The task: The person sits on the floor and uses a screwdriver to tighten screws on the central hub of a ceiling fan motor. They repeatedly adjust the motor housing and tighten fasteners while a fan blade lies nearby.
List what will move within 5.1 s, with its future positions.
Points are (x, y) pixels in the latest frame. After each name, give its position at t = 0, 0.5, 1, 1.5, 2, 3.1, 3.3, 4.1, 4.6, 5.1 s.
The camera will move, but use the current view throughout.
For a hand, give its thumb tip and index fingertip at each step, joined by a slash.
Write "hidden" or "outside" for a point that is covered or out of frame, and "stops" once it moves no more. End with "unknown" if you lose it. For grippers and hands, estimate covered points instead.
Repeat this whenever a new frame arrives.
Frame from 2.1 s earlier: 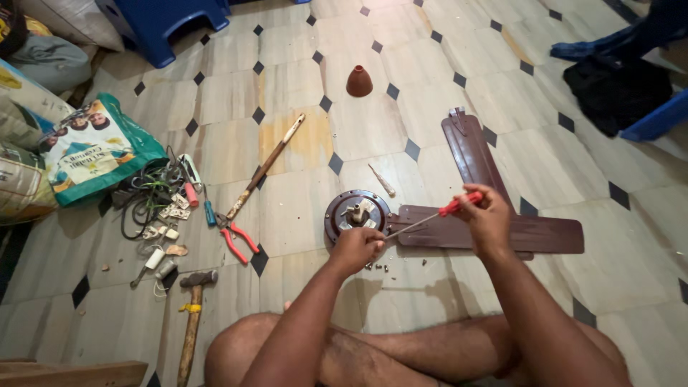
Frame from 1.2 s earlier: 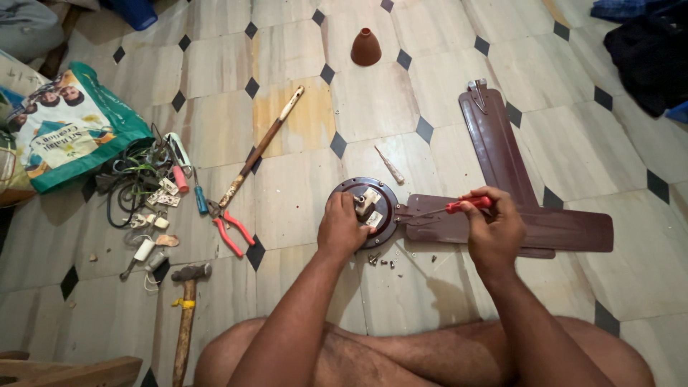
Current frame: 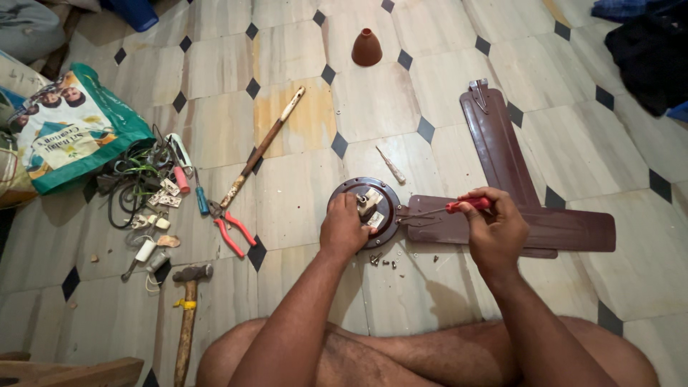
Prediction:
red-handled screwdriver: (449, 207) (450, 207) (448, 209) (439, 211) (427, 220) (446, 228) (431, 244) (416, 276) stops
left hand: (377, 231)/(354, 198) (376, 230)/(354, 198) (376, 230)/(354, 199) (376, 230)/(354, 199) (376, 230)/(355, 199) (374, 249)/(372, 232) (375, 252)/(368, 233) (359, 258)/(357, 250) (374, 249)/(368, 239) (380, 238)/(376, 234)
right hand: (464, 203)/(471, 193) (463, 202)/(472, 194) (461, 204)/(468, 194) (455, 207)/(467, 195) (427, 225)/(432, 207) (481, 216)/(482, 208) (462, 225)/(460, 225) (461, 254)/(461, 251) (438, 233)/(439, 229) (397, 229)/(405, 226)

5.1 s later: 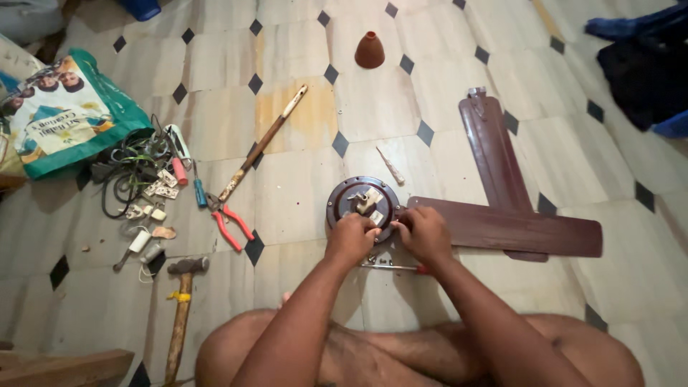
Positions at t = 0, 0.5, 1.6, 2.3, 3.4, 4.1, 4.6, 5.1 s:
left hand: (379, 231)/(375, 227) (378, 226)/(374, 224) (378, 227)/(372, 226) (378, 227)/(372, 226) (378, 231)/(373, 229) (396, 223)/(383, 188) (398, 226)/(395, 208) (397, 227)/(397, 212)
right hand: (395, 223)/(403, 221) (397, 226)/(401, 215) (398, 224)/(405, 219) (403, 222)/(400, 218) (414, 248)/(410, 242) (408, 210)/(412, 202) (400, 207)/(403, 204) (401, 208)/(401, 202)

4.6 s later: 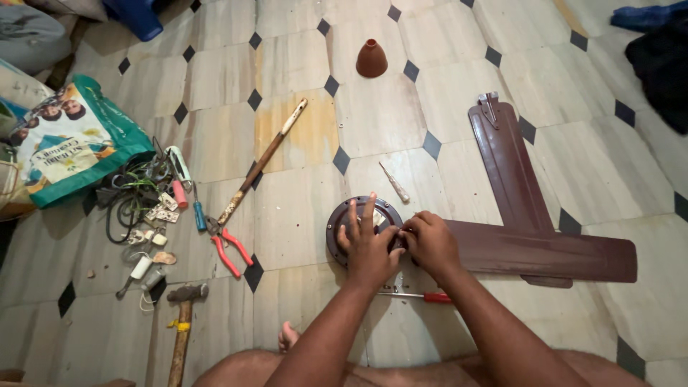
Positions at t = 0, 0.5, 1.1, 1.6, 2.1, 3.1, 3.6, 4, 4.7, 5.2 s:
brown fan blade: (522, 253) (522, 253) (522, 253) (522, 253) (522, 253) (522, 253) (522, 253) (520, 252) (532, 253) (497, 213)
left hand: (401, 253)/(397, 234) (401, 254)/(400, 239) (398, 253)/(396, 240) (400, 266)/(399, 240) (399, 261)/(400, 242) (397, 260)/(399, 244) (398, 261)/(399, 242) (399, 262)/(399, 244) (415, 258)/(399, 227) (446, 218)/(451, 218)
right hand: (403, 233)/(407, 228) (404, 233)/(404, 227) (404, 235)/(399, 225) (405, 233)/(401, 226) (402, 235)/(404, 226) (404, 233)/(402, 226) (434, 219)/(429, 210) (453, 220)/(456, 218) (459, 206)/(467, 209) (427, 142)/(439, 149)

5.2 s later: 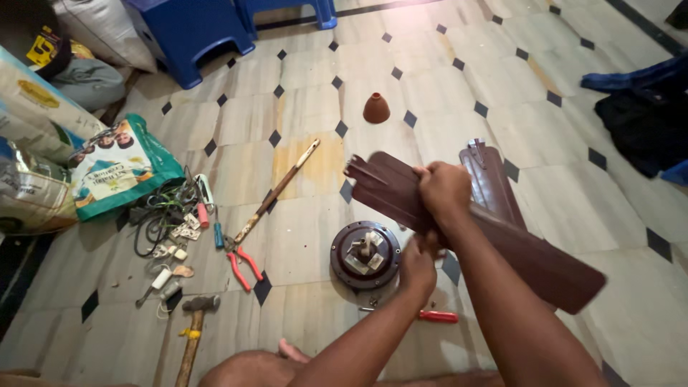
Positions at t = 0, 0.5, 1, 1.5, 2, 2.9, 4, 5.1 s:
brown fan blade: (471, 227) (453, 190) (508, 207) (504, 212) (500, 219) (498, 225) stops
left hand: (432, 234)/(437, 235) (433, 180)/(429, 186) (484, 190)/(482, 194) (489, 197)/(479, 209) (487, 205)/(474, 210) (414, 246)/(406, 247) (368, 290)/(367, 286) (378, 282)/(375, 279)
right hand: (415, 167)/(425, 174) (502, 204)/(498, 214) (538, 204)/(538, 213) (527, 216)/(530, 222) (527, 220)/(531, 221) (466, 252)/(461, 249) (425, 291)/(423, 282) (398, 245)/(400, 247)

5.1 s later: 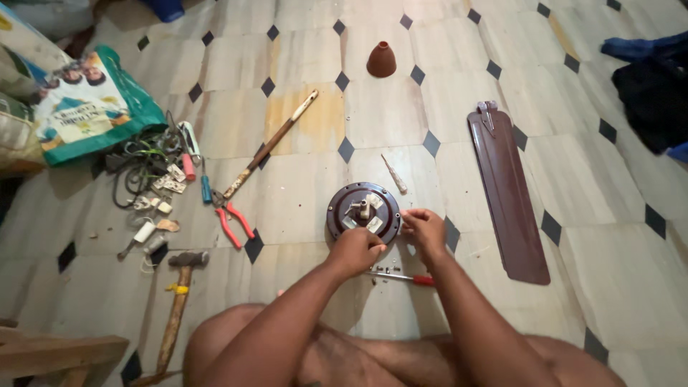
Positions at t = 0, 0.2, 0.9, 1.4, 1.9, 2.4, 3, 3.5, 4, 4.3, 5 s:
red-handled screwdriver: (412, 279) (412, 279) (412, 279) (412, 279) (412, 279) (412, 279) (416, 283) (427, 267) (465, 288) (458, 254) (408, 234)
left hand: (383, 249)/(381, 247) (384, 243)/(384, 240) (375, 237)/(370, 234) (351, 231)/(350, 230) (293, 224)/(297, 224) (330, 245)/(327, 242) (345, 242)/(341, 240) (339, 247)/(336, 243) (352, 259)/(339, 247) (352, 257)/(331, 229) (359, 255)/(348, 204)
right hand: (403, 213)/(406, 214) (398, 215)/(401, 216) (408, 251)/(410, 254) (436, 254)/(435, 254) (449, 267)/(445, 264) (440, 256)/(437, 253) (420, 290)/(438, 275) (438, 262)/(448, 254) (480, 259)/(477, 256) (494, 236)/(465, 230) (414, 232)/(417, 225)

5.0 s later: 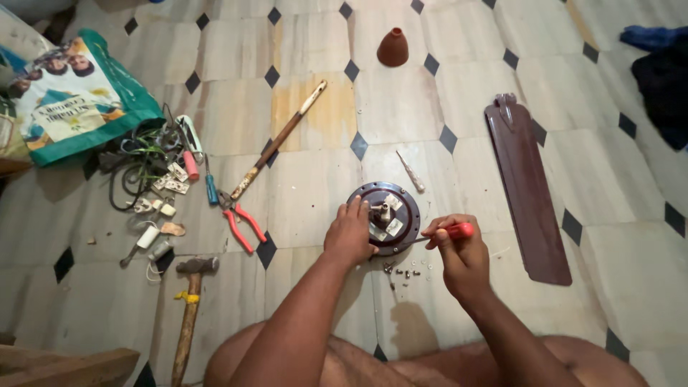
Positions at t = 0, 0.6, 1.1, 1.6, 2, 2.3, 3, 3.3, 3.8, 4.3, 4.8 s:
right hand: (438, 232)/(441, 225) (433, 232)/(439, 226) (427, 228)/(433, 223) (428, 238)/(427, 213) (430, 233)/(436, 212) (435, 232)/(442, 217) (437, 227)/(437, 214) (426, 232)/(432, 220) (432, 231)/(422, 221) (421, 232)/(427, 217) (422, 239)/(426, 219)

